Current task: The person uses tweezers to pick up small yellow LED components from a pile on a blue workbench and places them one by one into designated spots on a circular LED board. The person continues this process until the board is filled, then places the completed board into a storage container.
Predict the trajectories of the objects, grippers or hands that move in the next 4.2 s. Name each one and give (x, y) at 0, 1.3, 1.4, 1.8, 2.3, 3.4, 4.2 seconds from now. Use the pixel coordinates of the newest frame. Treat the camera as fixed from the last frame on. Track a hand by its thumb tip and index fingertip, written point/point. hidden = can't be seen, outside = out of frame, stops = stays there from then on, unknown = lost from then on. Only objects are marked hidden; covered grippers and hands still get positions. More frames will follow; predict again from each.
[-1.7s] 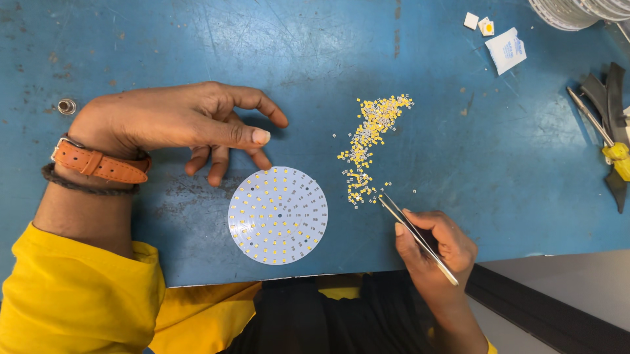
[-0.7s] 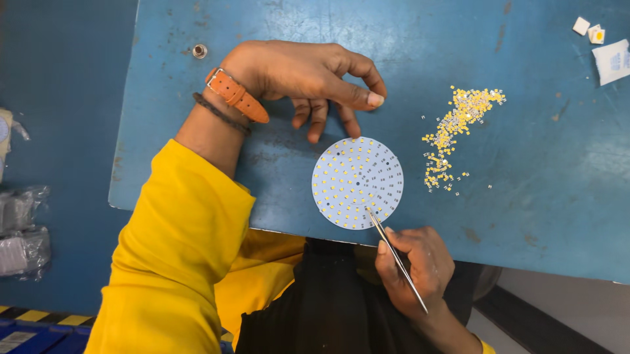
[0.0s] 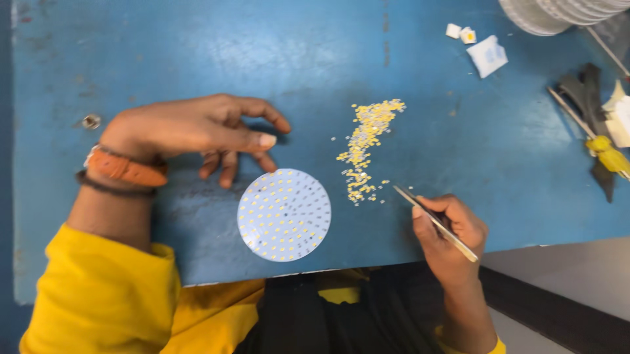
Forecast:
metal tweezers: (436, 223) (419, 222) (422, 223) (355, 287) (360, 281) (419, 231) (418, 231)
tiny yellow LED chip: hidden (380, 185) (382, 184) (318, 242) (318, 241) hidden hidden
left hand: (275, 142)/(291, 128) (274, 143)/(288, 130) (272, 144)/(288, 130) (278, 140)/(287, 129) (273, 137)/(281, 123) (206, 280)/(216, 213) (242, 276)/(219, 226)
right hand: (414, 205)/(420, 200) (401, 210)/(408, 200) (404, 210)/(409, 203) (335, 268)/(344, 264) (339, 265)/(348, 255) (397, 220)/(406, 209) (397, 221)/(407, 209)

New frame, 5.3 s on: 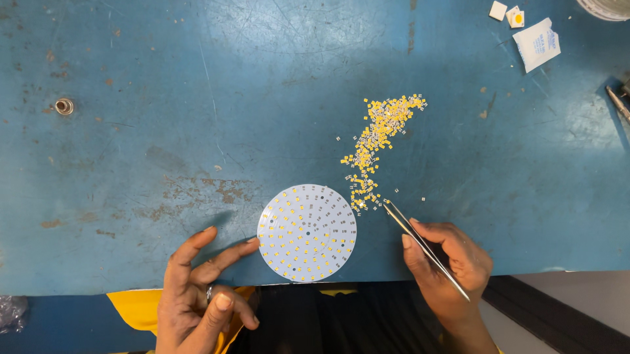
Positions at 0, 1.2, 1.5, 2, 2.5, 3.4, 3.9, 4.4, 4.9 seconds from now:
metal tweezers: (427, 250) (394, 301) (422, 272) (431, 234) (430, 234) (400, 292) (439, 243) (438, 257) (430, 255)
tiny yellow LED chip: hidden hidden hidden (381, 194) (383, 193) (348, 253) hidden hidden hidden
left hand: (228, 290)/(206, 232) (237, 282)/(217, 224) (235, 286)/(216, 230) (239, 288)/(216, 235) (241, 288)/(217, 237) (242, 278)/(220, 223) (244, 283)/(220, 228) stops
right hand: (405, 235)/(415, 224) (369, 279)/(383, 271) (402, 254)/(409, 243) (407, 222)/(416, 209) (406, 222)/(416, 208) (371, 283)/(382, 270) (415, 229)/(422, 216) (407, 245)/(413, 232) (405, 245)/(413, 233)

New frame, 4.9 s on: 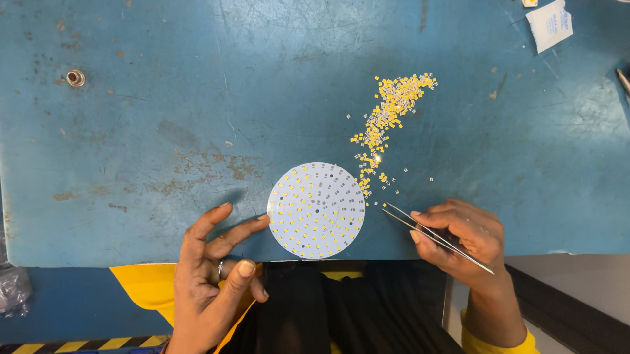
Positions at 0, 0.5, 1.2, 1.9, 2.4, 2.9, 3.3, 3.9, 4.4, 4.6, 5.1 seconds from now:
metal tweezers: (438, 239) (438, 238) (390, 288) (422, 244) (429, 248) (448, 245) (373, 256) (380, 253) (403, 243) (417, 217) (406, 216)
round white LED board: (316, 210) (316, 210) (316, 210) (316, 210) (316, 210) (315, 213) (289, 191) (302, 198) stops
tiny yellow LED chip: (384, 205) (386, 204) (350, 242) hidden hidden hidden hidden hidden hidden hidden hidden
tiny yellow LED chip: hidden hidden hidden (371, 205) (374, 212) (386, 229) (314, 251) (332, 214) hidden hidden hidden
left hand: (252, 261)/(226, 210) (252, 262)/(226, 209) (254, 256)/(229, 205) (255, 260)/(230, 209) (253, 259)/(230, 208) (244, 255)/(226, 199) (177, 218)/(158, 155) (236, 186)/(231, 129) (244, 189)/(226, 131) stops
right hand: (412, 229)/(421, 217) (413, 225)/(422, 217) (369, 270)/(381, 264) (396, 232)/(407, 220) (401, 237)/(408, 223) (434, 242)/(426, 235) (364, 258)/(357, 255) (357, 243)/(364, 231) (374, 227)/(381, 212) (391, 202)/(399, 188) (384, 206)/(391, 189)

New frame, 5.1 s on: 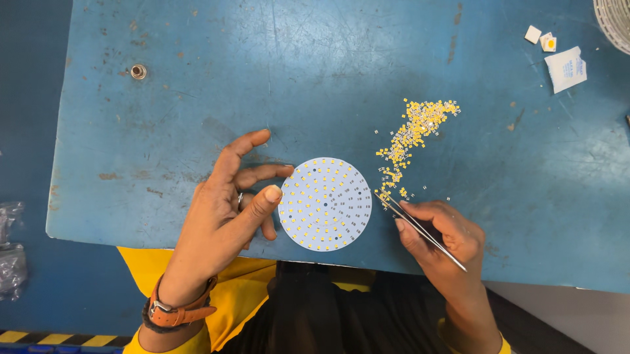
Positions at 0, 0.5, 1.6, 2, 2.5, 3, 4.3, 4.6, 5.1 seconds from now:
metal tweezers: (421, 232) (423, 230) (428, 277) (433, 242) (431, 240) (412, 266) (430, 258) (431, 261) (394, 286)
tiny yellow LED chip: hidden hidden hidden hidden (387, 197) (361, 230) hidden hidden hidden
tiny yellow LED chip: hidden hidden hidden hidden hidden hidden (378, 222) (379, 224) (355, 238)
right hand: (400, 221)/(408, 205) (402, 220)/(409, 205) (402, 261)/(413, 249) (410, 227)/(421, 215) (410, 228)/(418, 215) (386, 256)/(394, 243) (404, 247)/(414, 237) (404, 247)/(414, 237) (374, 269)/(385, 262)

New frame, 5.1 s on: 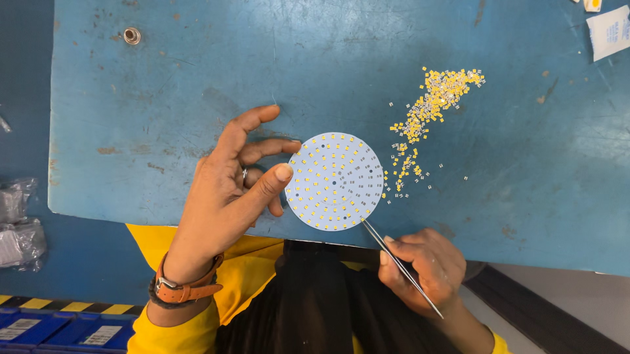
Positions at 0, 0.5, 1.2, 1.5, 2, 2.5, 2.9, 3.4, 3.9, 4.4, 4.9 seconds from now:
metal tweezers: (403, 268) (443, 242) (433, 243) (440, 239) (443, 235) (442, 229) (443, 223) (445, 229) (421, 235) (439, 215) (431, 216)
tiny yellow LED chip: hidden hidden hidden hidden hidden hidden (383, 194) (383, 199) (365, 204) hidden hidden
tiny yellow LED chip: hidden hidden hidden hidden hidden hidden hidden hidden hidden (385, 178) (367, 197)
right hand: (383, 251)/(394, 245) (417, 231)/(426, 219) (408, 233)/(417, 218) (413, 227)/(424, 214) (415, 234)/(418, 215) (411, 225)/(416, 209) (415, 221)/(422, 202) (414, 226)/(418, 209) (393, 230)/(399, 214) (412, 207)/(422, 192) (407, 220)/(407, 201)

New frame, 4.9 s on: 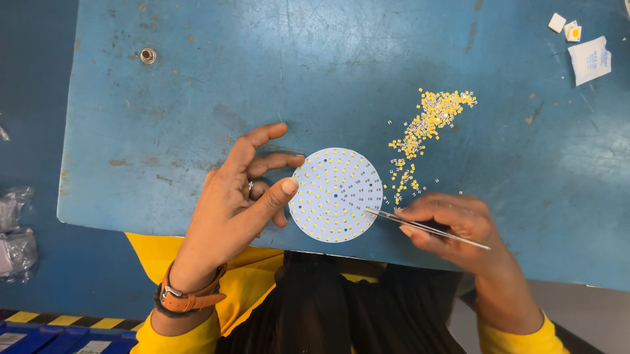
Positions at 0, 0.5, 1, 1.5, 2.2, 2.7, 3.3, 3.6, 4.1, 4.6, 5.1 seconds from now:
metal tweezers: (428, 229) (434, 228) (444, 238) (440, 227) (434, 228) (393, 258) (409, 275) (386, 281) (384, 281) (375, 283) (395, 278)
round white LED board: (336, 195) (336, 195) (326, 194) stops
tiny yellow LED chip: hidden hidden hidden hidden (394, 185) (347, 214) hidden hidden hidden hidden hidden
left hand: (294, 183)/(280, 131) (296, 184)/(282, 131) (278, 161)/(265, 107) (285, 151)/(280, 104) (295, 161)/(276, 112) (297, 162)/(278, 112) stops
right hand: (405, 233)/(406, 214) (412, 227)/(413, 211) (435, 236)/(423, 231) (418, 213)/(426, 203) (412, 211)/(422, 201) (372, 242)/(380, 232) (385, 254)/(395, 250) (369, 261)/(381, 259) (365, 263)/(380, 257) (359, 263)/(371, 259) (377, 255)/(390, 249)

